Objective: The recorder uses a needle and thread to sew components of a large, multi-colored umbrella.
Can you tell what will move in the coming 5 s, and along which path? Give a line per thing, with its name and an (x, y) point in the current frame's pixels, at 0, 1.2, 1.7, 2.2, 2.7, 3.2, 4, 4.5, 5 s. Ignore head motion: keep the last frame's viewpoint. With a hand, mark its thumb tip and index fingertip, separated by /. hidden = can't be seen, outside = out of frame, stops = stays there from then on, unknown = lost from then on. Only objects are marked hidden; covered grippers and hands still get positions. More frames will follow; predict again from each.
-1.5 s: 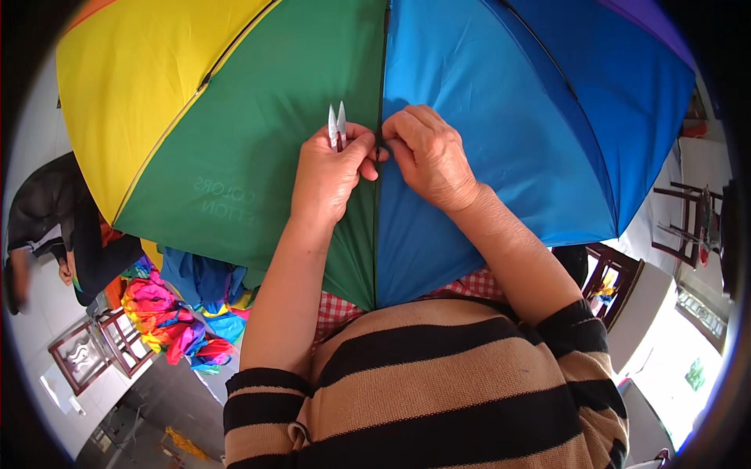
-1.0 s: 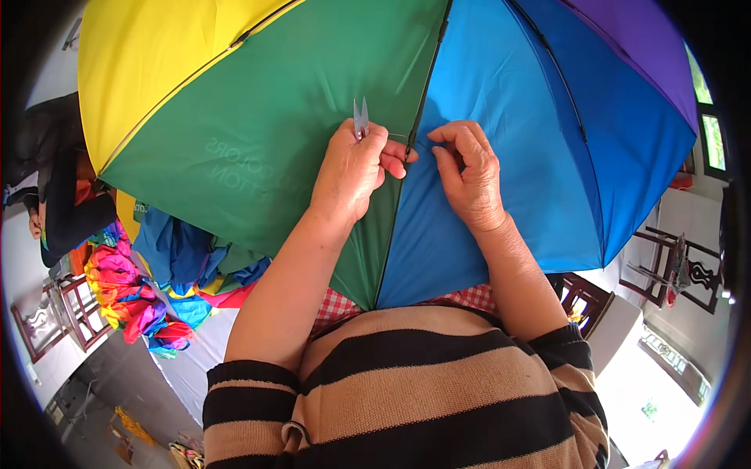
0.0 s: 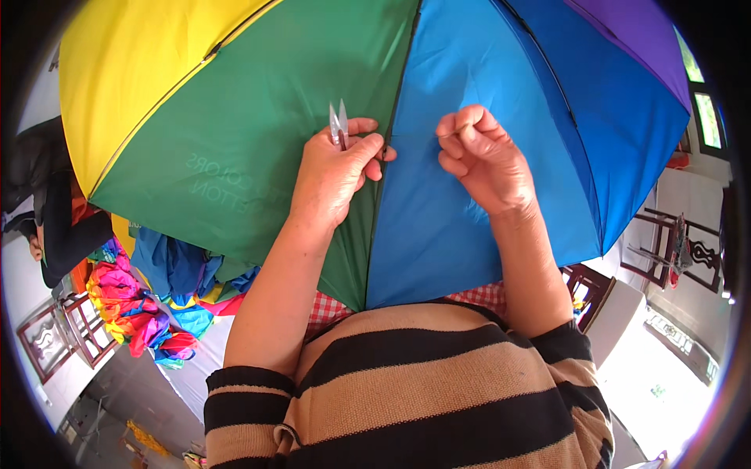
rainbow umbrella: (381, 111) (392, 108) (387, 107) (386, 111) (388, 114) (389, 114) (390, 99) (403, 83) (396, 84)
metal thread snips: (340, 127) (342, 124) (330, 126) (339, 126) (338, 126) (338, 127) (353, 131) (361, 137) (352, 120)
sewing needle with short thread: hidden hidden (372, 136) (399, 138) (394, 138) (389, 139) (437, 118) (433, 107) (426, 100)
left hand: (380, 137)/(379, 130) (375, 131)/(376, 130) (355, 120)/(364, 138) (376, 129)/(376, 138) (379, 132)/(379, 141) (378, 133)/(379, 143) (381, 144)/(358, 128) (353, 150)/(353, 123) (338, 138)/(348, 116)
right hand: (445, 133)/(448, 132) (398, 136)/(402, 136) (413, 157)/(417, 145) (411, 151)/(416, 134) (414, 136)/(418, 125) (413, 139)/(408, 135) (445, 129)/(440, 134) (437, 115)/(435, 121) (429, 114)/(429, 120)

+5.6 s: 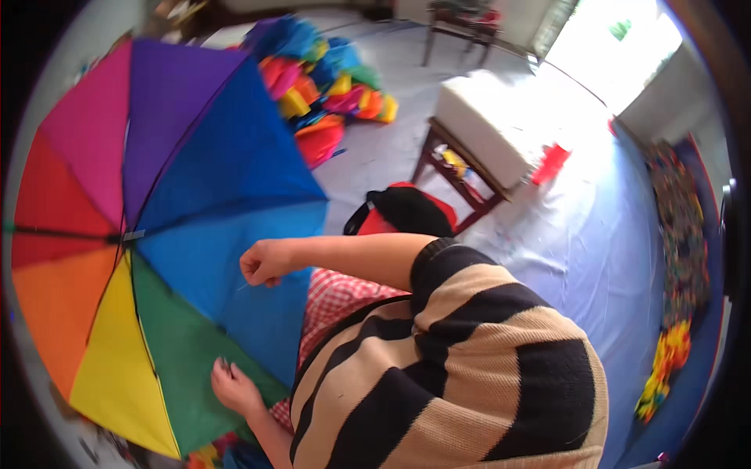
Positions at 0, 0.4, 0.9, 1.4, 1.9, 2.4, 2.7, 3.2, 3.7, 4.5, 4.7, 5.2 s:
rainbow umbrella: (147, 238) (147, 233) (142, 224) (126, 255) (112, 257) (132, 230) (138, 229) (159, 206) (162, 208) (154, 232) (153, 231) (160, 236)
metal thread snips: (227, 367) (216, 359) (224, 358) (230, 360) (232, 366) (223, 368) (217, 369) (209, 367) (211, 367) (208, 381) (210, 365) (180, 362)
left hand: (231, 366)/(219, 360) (221, 357)/(211, 351) (229, 360)/(219, 353) (233, 363)/(224, 358) (233, 366)/(225, 361) (226, 366)/(219, 363) (216, 369)/(210, 365) (215, 363)/(203, 360) (217, 365)/(207, 363) (211, 375)/(202, 370) (213, 360)/(207, 355) (185, 351)/(190, 338)
right hand: (256, 280)/(259, 279) (505, 128)/(502, 126) (503, 88)/(507, 92) (445, 88)/(440, 86) unknown

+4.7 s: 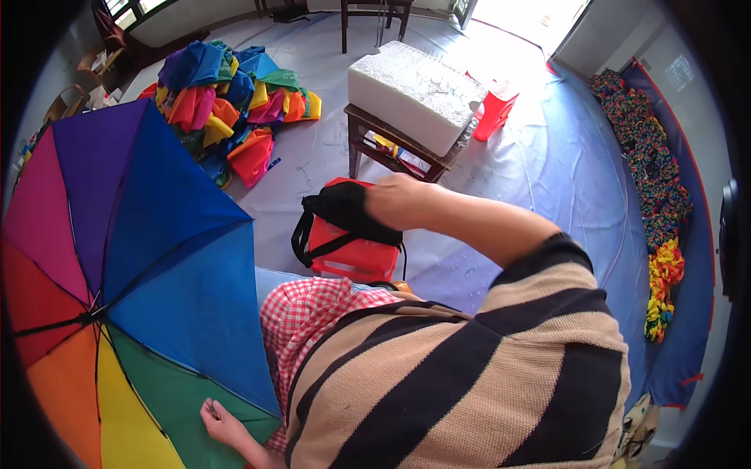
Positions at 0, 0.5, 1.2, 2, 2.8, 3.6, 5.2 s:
rainbow umbrella: (117, 305) (121, 311) (121, 311) (121, 311) (121, 311) (121, 311) (160, 345)
metal thread snips: (212, 409) (184, 415) outside outside (147, 466) hidden (208, 385)
sewing needle with long green thread: hidden hidden (189, 456) hidden (126, 422) (140, 333) hidden
left hand: (213, 403)/(207, 400) (183, 404)/(185, 390) outside outside (139, 457)/(152, 435) outside (207, 382)/(208, 383)
right hand: (390, 217)/(389, 214) (186, 374)/(195, 379) (100, 225)/(101, 238) (201, 370)/(189, 377) (118, 414)/(132, 411) (127, 343)/(139, 344) (165, 41)/(155, 61)

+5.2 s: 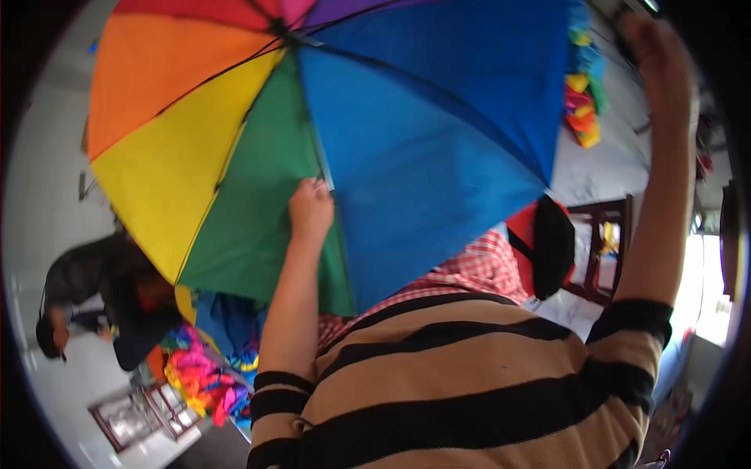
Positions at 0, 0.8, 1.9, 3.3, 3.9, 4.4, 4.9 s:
rainbow umbrella: (323, 111) (323, 98) (312, 100) (314, 110) (320, 112) (320, 112) (312, 123)
metal thread snips: (317, 185) (263, 172) (304, 128) (276, 118) (267, 118) (269, 117) (298, 115)
left hand: (322, 184)/(318, 184) (260, 180)/(252, 177) (321, 131)/(313, 131) (300, 107)/(297, 111) (287, 107)/(289, 112) (292, 107)/(295, 111) (319, 107)/(297, 103)

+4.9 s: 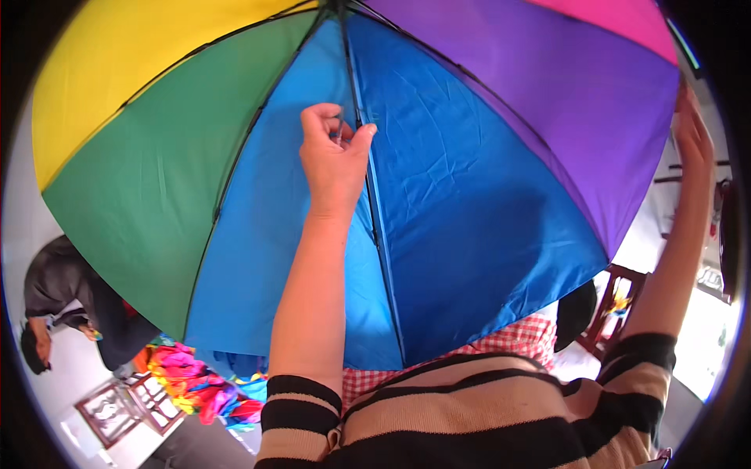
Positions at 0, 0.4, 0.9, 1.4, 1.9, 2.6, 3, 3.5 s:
metal thread snips: (339, 131) (325, 133) (326, 126) (342, 124) (310, 127) (334, 120) (343, 123) (340, 129)
sewing needle with long green thread: (353, 118) (362, 117) (373, 115) (360, 115) (344, 121) (371, 113) (370, 115) hidden
left hand: (371, 126)/(338, 112) (353, 121)/(337, 116) (340, 114)/(337, 111) (347, 118)/(345, 114) (330, 126)/(326, 131) (352, 119)/(348, 121) (356, 119)/(354, 117) (357, 125)/(355, 102)
right hand: (691, 123)/(682, 100) (540, 96)/(538, 93) (394, 114)/(393, 110) (380, 112)/(377, 109) (390, 114)/(386, 108) (401, 134)/(403, 133) (411, 146)/(414, 140) (514, 78)/(511, 80)

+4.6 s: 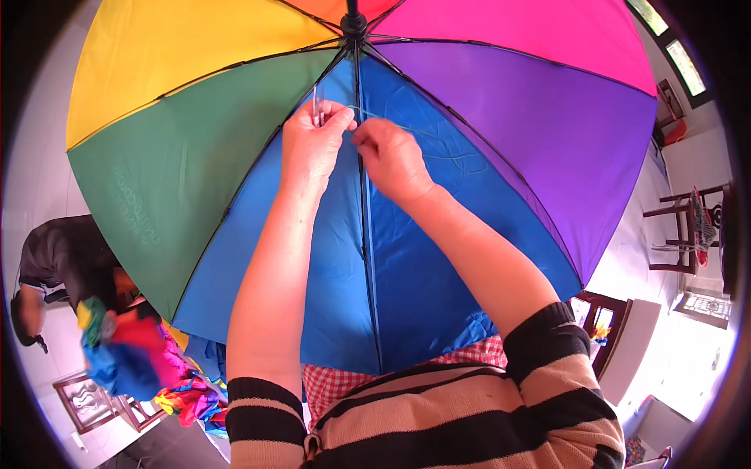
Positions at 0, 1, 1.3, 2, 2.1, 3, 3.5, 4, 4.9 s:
rainbow umbrella: (360, 141) (360, 141) (360, 141) (372, 223) (375, 226) (365, 233) (354, 236) (358, 235) (367, 227)
metal thread snips: (317, 109) (350, 132) (352, 125) (343, 237) (337, 241) (336, 244) (332, 246) (337, 247) (328, 247)
sewing needle with long green thread: (356, 115) hidden hidden (390, 272) (386, 252) (373, 251) (363, 248) (369, 248) (379, 247)
left hand: (352, 111)/(350, 116) (340, 140)/(337, 135) (343, 145)/(339, 137) (368, 246)/(361, 246) (369, 249)/(365, 248) (361, 246)/(362, 245) (353, 244)/(357, 248) (369, 250)/(359, 240) (357, 247)/(355, 241)

